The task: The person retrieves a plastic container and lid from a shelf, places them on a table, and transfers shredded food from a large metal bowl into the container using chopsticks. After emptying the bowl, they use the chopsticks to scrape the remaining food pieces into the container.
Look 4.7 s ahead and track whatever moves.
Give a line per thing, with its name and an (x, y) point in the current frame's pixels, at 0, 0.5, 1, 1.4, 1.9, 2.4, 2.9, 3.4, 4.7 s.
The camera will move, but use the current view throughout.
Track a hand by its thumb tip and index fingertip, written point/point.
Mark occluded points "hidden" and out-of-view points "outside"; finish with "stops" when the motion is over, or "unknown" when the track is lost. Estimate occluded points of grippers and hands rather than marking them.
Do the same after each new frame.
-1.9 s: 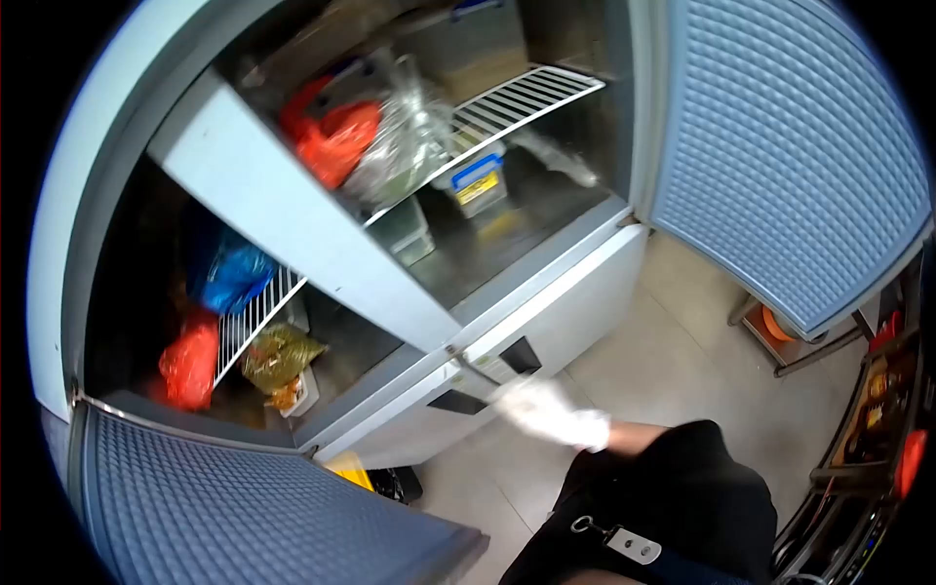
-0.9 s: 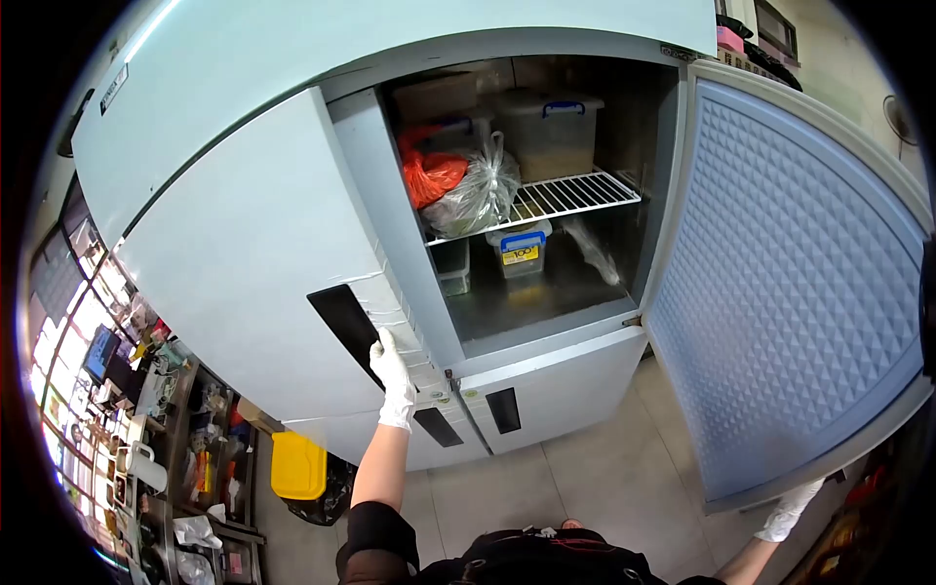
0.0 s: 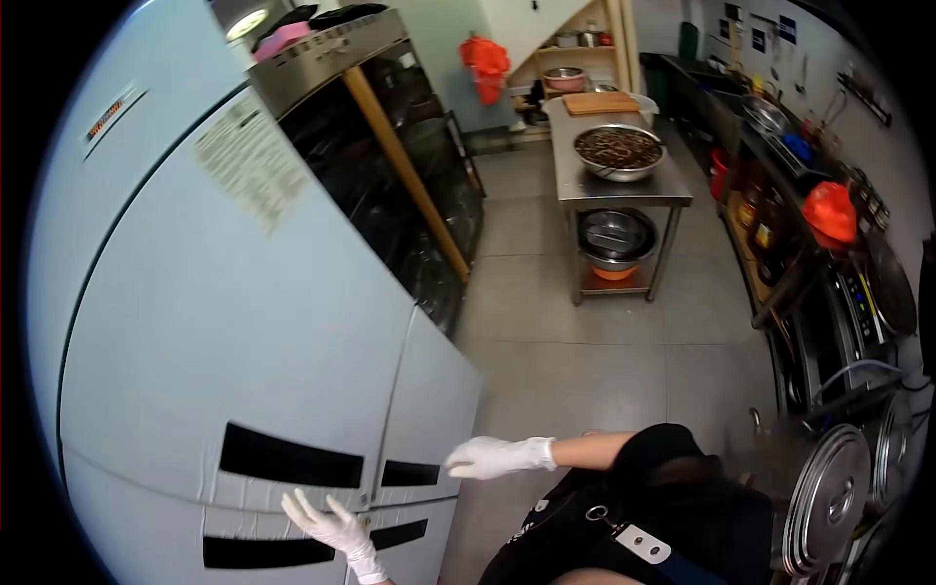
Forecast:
white rectangular plastic lid: hidden hidden hidden hidden (599, 72) (599, 72) (599, 72) (599, 72) (578, 85)
left hand: (324, 498)/(295, 492) (454, 372)/(441, 369) (629, 248)/(625, 248) (728, 186)/(729, 190) (709, 132)/(711, 137) (676, 93)/(678, 97) (632, 71)/(635, 75) (606, 69)/(608, 72) (590, 72)/(590, 76)
right hand: (454, 473)/(449, 464) (643, 343)/(647, 345) (681, 277)/(686, 281) (747, 249)/(752, 261) (731, 150)/(730, 153) (718, 119)/(717, 123) (644, 72)/(641, 76) (615, 72)/(612, 77) (598, 63)/(597, 64)

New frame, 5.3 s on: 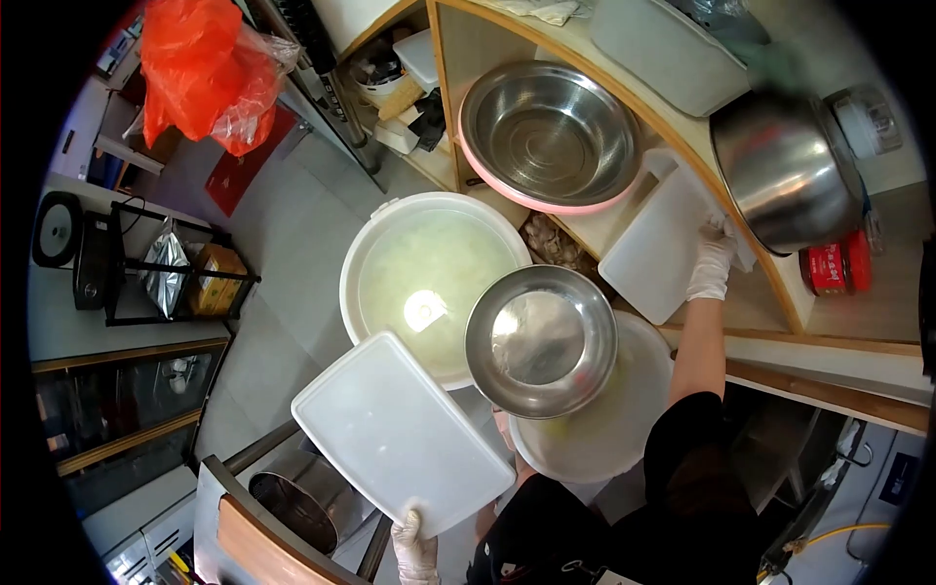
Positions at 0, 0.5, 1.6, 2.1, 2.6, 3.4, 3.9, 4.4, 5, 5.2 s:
white rectangular plastic lid: (401, 434) (454, 433) (416, 581) outside outside (265, 583) stops
translucent rectangular plastic container: (661, 246) (651, 259) (287, 574) outside outside outside outside hidden outside outside
left hand: (413, 513)/(413, 496) (449, 506)/(451, 496) outside outside outside outside outside outside outside outside
right hand: (728, 219)/(727, 213) (721, 216)/(724, 206) (418, 561)/(395, 540) outside outside (289, 574)/(290, 566) outside unknown

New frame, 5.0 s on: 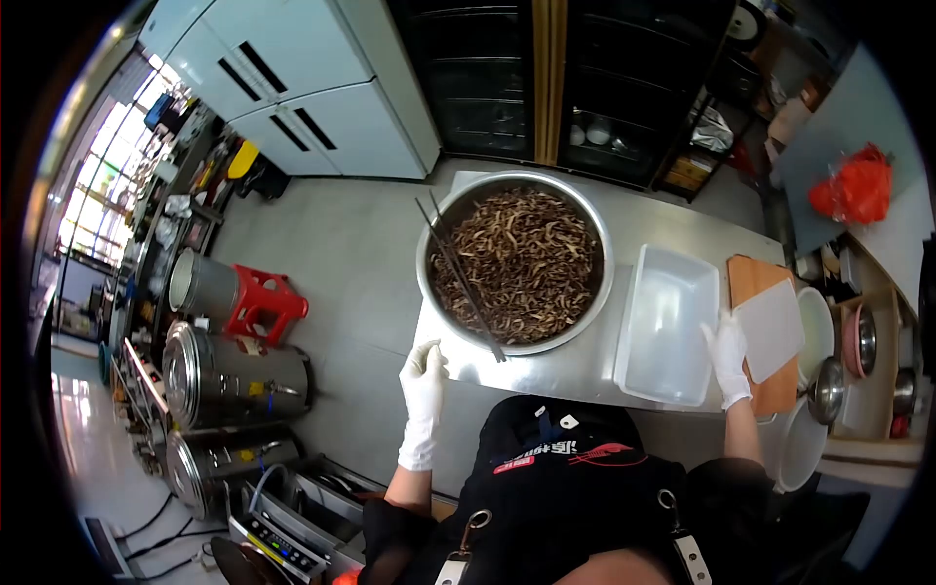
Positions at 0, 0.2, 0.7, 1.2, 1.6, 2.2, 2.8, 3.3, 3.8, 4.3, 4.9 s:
pair of long dark chopsticks: (461, 278) (461, 278) (489, 280) (699, 314) (658, 321) (655, 292) (649, 273) (647, 285) (657, 280) (669, 270) (684, 271)
large round metal bowl: (515, 263) (515, 263) (515, 262) (515, 280) (521, 290) (528, 290) stops
brown shredded food: (516, 265) (516, 265) (516, 254) (514, 283) (521, 292) (529, 291) (540, 289) (539, 292) (542, 288) (551, 286) (556, 294)
left hand: (441, 349)/(446, 344) (453, 335)/(449, 334) (475, 327)/(479, 323) (459, 346)/(450, 323) (457, 354)/(452, 334) (473, 354)/(464, 338) (476, 358)/(469, 341) (473, 354)/(460, 340) (448, 353)/(449, 355) (446, 365)/(443, 361) (620, 366)/(622, 375)
right hand: (703, 329)/(707, 321) (575, 284)/(565, 268) (498, 303)/(499, 300) (709, 326)/(706, 311) (651, 324)/(648, 314) (651, 289)/(647, 282) (662, 261)/(656, 260) (678, 275)/(671, 272) (696, 272)/(688, 268) (714, 261)/(706, 257) (732, 266)/(724, 262)

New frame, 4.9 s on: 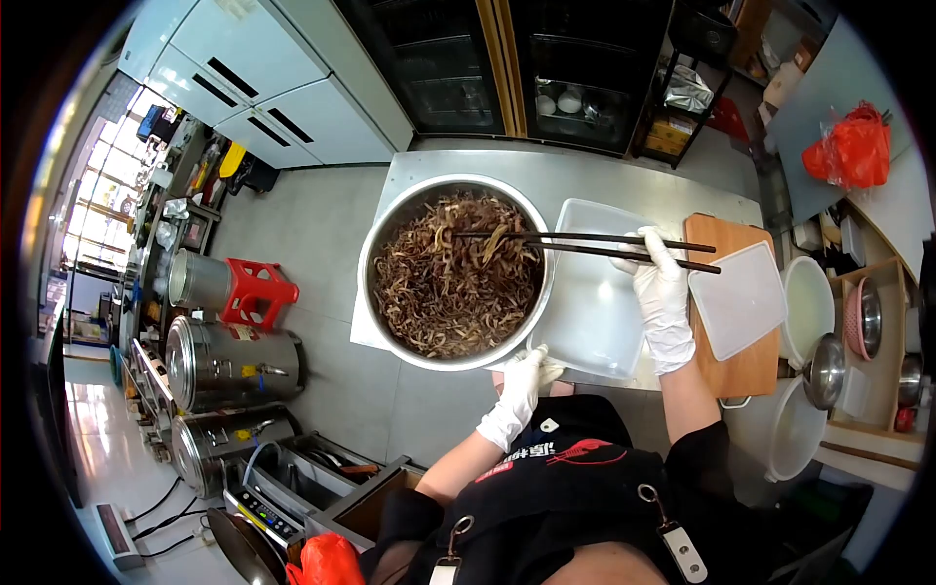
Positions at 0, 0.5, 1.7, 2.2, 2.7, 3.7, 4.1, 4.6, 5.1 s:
pair of long dark chopsticks: (597, 244) (708, 269) (564, 272) (564, 274) (586, 274) (686, 306) (645, 220) (534, 197) (517, 222)
left hand: (544, 346)/(549, 355) (545, 351)/(549, 356) (415, 346)/(398, 327) (414, 344)/(397, 325) (415, 345)/(399, 325) (413, 344)/(401, 326) (412, 344)/(392, 321) stops
right hand: (652, 237)/(641, 233) (759, 273)/(751, 267) (580, 257)/(575, 258) (581, 259)/(574, 261) (605, 258)/(594, 262) (685, 294)/(682, 292) (679, 200)/(666, 200) (533, 176)/(533, 178) (516, 206)/(515, 210)

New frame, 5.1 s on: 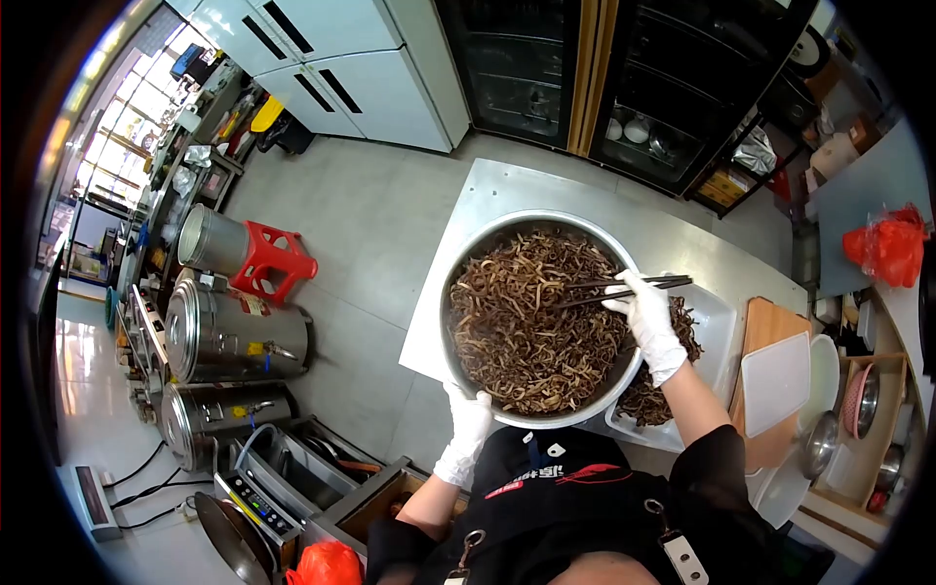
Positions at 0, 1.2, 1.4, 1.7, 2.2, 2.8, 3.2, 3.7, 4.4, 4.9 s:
pair of long dark chopsticks: (622, 290) (673, 332) (694, 341) (746, 366) (777, 350) (672, 434) (590, 443) (641, 320) (611, 353) (642, 362)
brown shredded food: (538, 322) (542, 324) (547, 325) (557, 328) (563, 330) (562, 339) (545, 329) (543, 323) stops
left hand: (481, 394)/(456, 363) (480, 394)/(461, 363) (482, 394)/(459, 361) (478, 391)/(461, 363) (476, 390)/(461, 363) (482, 396)/(463, 360) (482, 396)/(460, 360) (482, 396)/(460, 363) (559, 329)/(591, 339) (597, 337)/(607, 343)
right hand: (625, 273)/(622, 276) (695, 315)/(687, 316) (715, 326)/(706, 325) (764, 356)/(757, 354) (779, 336)/(775, 334) (640, 443)/(637, 429) (576, 436)/(571, 425) (659, 302)/(651, 303) (617, 349)/(610, 349) (654, 354)/(645, 352)

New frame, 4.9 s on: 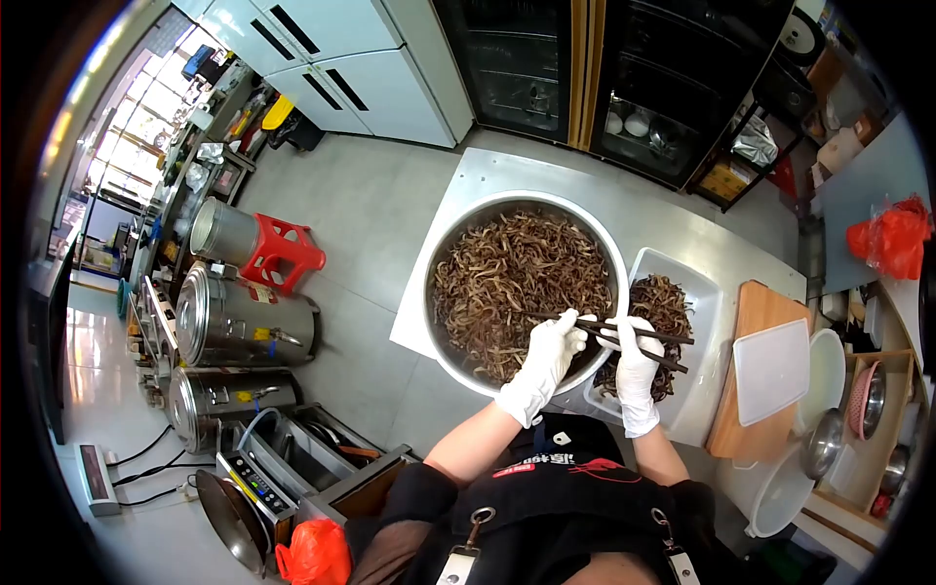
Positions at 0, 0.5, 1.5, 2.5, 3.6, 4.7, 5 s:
pair of long dark chopsticks: (614, 333) (560, 377) (637, 304) (750, 399) (728, 390) (774, 332) (786, 390)
large round metal bowl: (524, 295) (524, 295) (522, 276) (607, 298) stops
brown shredded food: (522, 294) (522, 294) (512, 281) (584, 296) (578, 298) (582, 305) (597, 310)
left hand: (570, 308)/(581, 314) (420, 342)/(407, 339) (435, 320)/(429, 295) (480, 288)/(481, 259) (470, 294)/(474, 261) (469, 289)/(461, 272) (470, 289)/(464, 274)
right hand: (625, 323)/(616, 322) (528, 359)/(522, 351) (647, 291)/(632, 291) (773, 396)/(757, 389) (722, 371)/(727, 362) (759, 316)/(750, 319) (774, 377)/(769, 377)

